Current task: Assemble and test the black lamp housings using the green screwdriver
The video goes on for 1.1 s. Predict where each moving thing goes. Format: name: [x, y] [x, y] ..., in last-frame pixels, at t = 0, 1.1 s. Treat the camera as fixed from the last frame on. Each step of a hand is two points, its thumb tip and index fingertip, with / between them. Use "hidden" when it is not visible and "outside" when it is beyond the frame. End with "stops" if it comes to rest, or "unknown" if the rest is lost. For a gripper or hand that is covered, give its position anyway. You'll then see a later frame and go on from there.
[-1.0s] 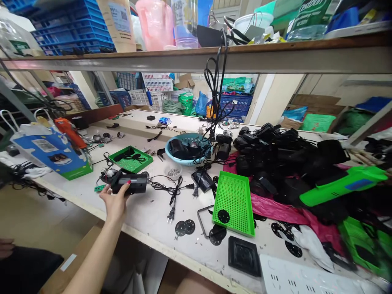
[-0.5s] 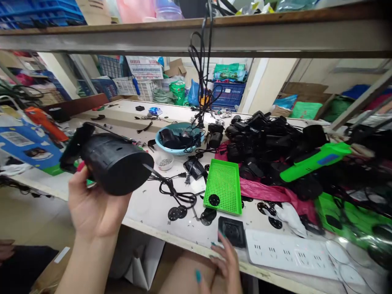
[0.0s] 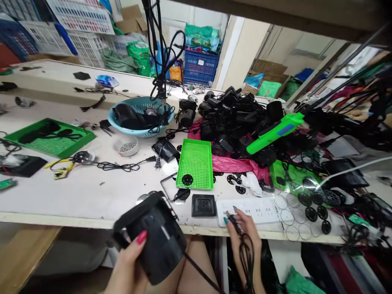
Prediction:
black lamp housing body: [152, 238] [157, 251]
black lamp housing cover: [154, 231] [158, 244]
black power cord with plug: [241, 241] [238, 227]
left hand: [144, 226]/[146, 212] [147, 244]/[149, 232]

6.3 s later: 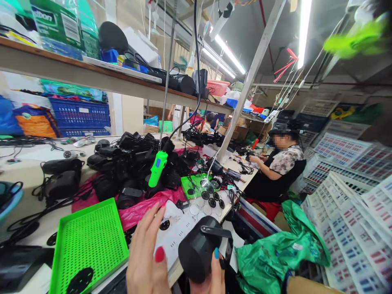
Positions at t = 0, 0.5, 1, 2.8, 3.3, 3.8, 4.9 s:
black lamp housing body: hidden hidden [206, 242] [140, 285] outside outside outside
green electric screwdriver: [158, 168] [158, 168] [158, 168] [158, 168] [158, 168] [169, 193] outside
left hand: [175, 244]/[176, 211] [159, 239]/[165, 213] [202, 255]/[215, 245] unknown

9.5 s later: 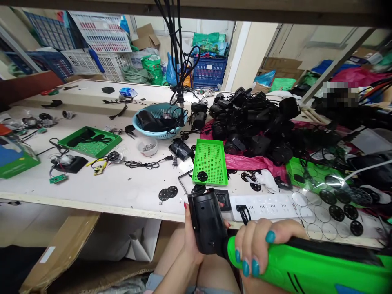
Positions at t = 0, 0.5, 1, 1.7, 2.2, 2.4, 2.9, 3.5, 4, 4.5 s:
black lamp housing body: [206, 222] [206, 217] [201, 218] [197, 229] [188, 223] [186, 226] [185, 228] [187, 225] [196, 224] [200, 225]
black lamp housing cover: [209, 219] [208, 214] [202, 212] [201, 225] [212, 193] [200, 177] [172, 178] [169, 176] stops
green electric screwdriver: hidden [321, 255] [302, 179] [288, 129] stops
left hand: [186, 202]/[220, 204] [191, 202]/[215, 205] [200, 226]/[203, 210] [181, 207]/[197, 202] [173, 208]/[185, 199] [172, 211]/[186, 202] [172, 213]/[192, 211] [175, 211]/[188, 208] [182, 207]/[195, 205] [185, 208]/[197, 206]

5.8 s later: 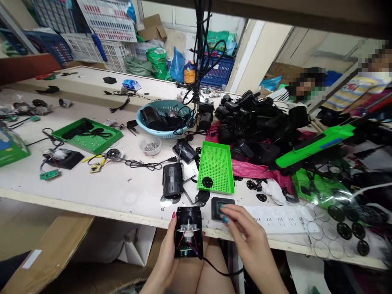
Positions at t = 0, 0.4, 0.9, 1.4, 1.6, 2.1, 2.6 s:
black lamp housing body: [189, 233] [187, 230] [192, 220] [192, 220] [192, 214] [185, 212] [187, 213]
left hand: [179, 216]/[186, 213] [181, 210]/[185, 208] [183, 203]/[187, 201] [182, 198]/[185, 198] [182, 197]/[184, 195] [176, 196]/[177, 192] [177, 203]/[174, 194]
right hand: [229, 223]/[221, 215] [232, 227]/[224, 222] [273, 208]/[265, 203] [258, 180]/[264, 176] [257, 178]/[265, 172] [256, 184]/[262, 177] [257, 186]/[258, 180]

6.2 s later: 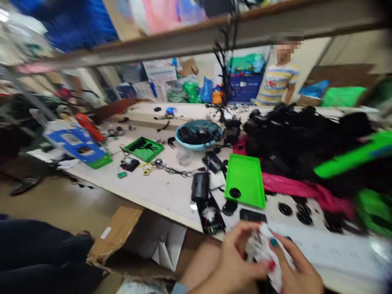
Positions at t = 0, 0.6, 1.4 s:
white cloth: [271, 253] [272, 246] [269, 244]
clear patterned disc: [256, 247] [250, 233] [247, 237]
left hand: [274, 265]/[260, 227] [255, 244]/[255, 218] [247, 246]/[249, 222]
right hand: [269, 240]/[267, 238] [263, 233]/[255, 228] [264, 237]/[257, 228]

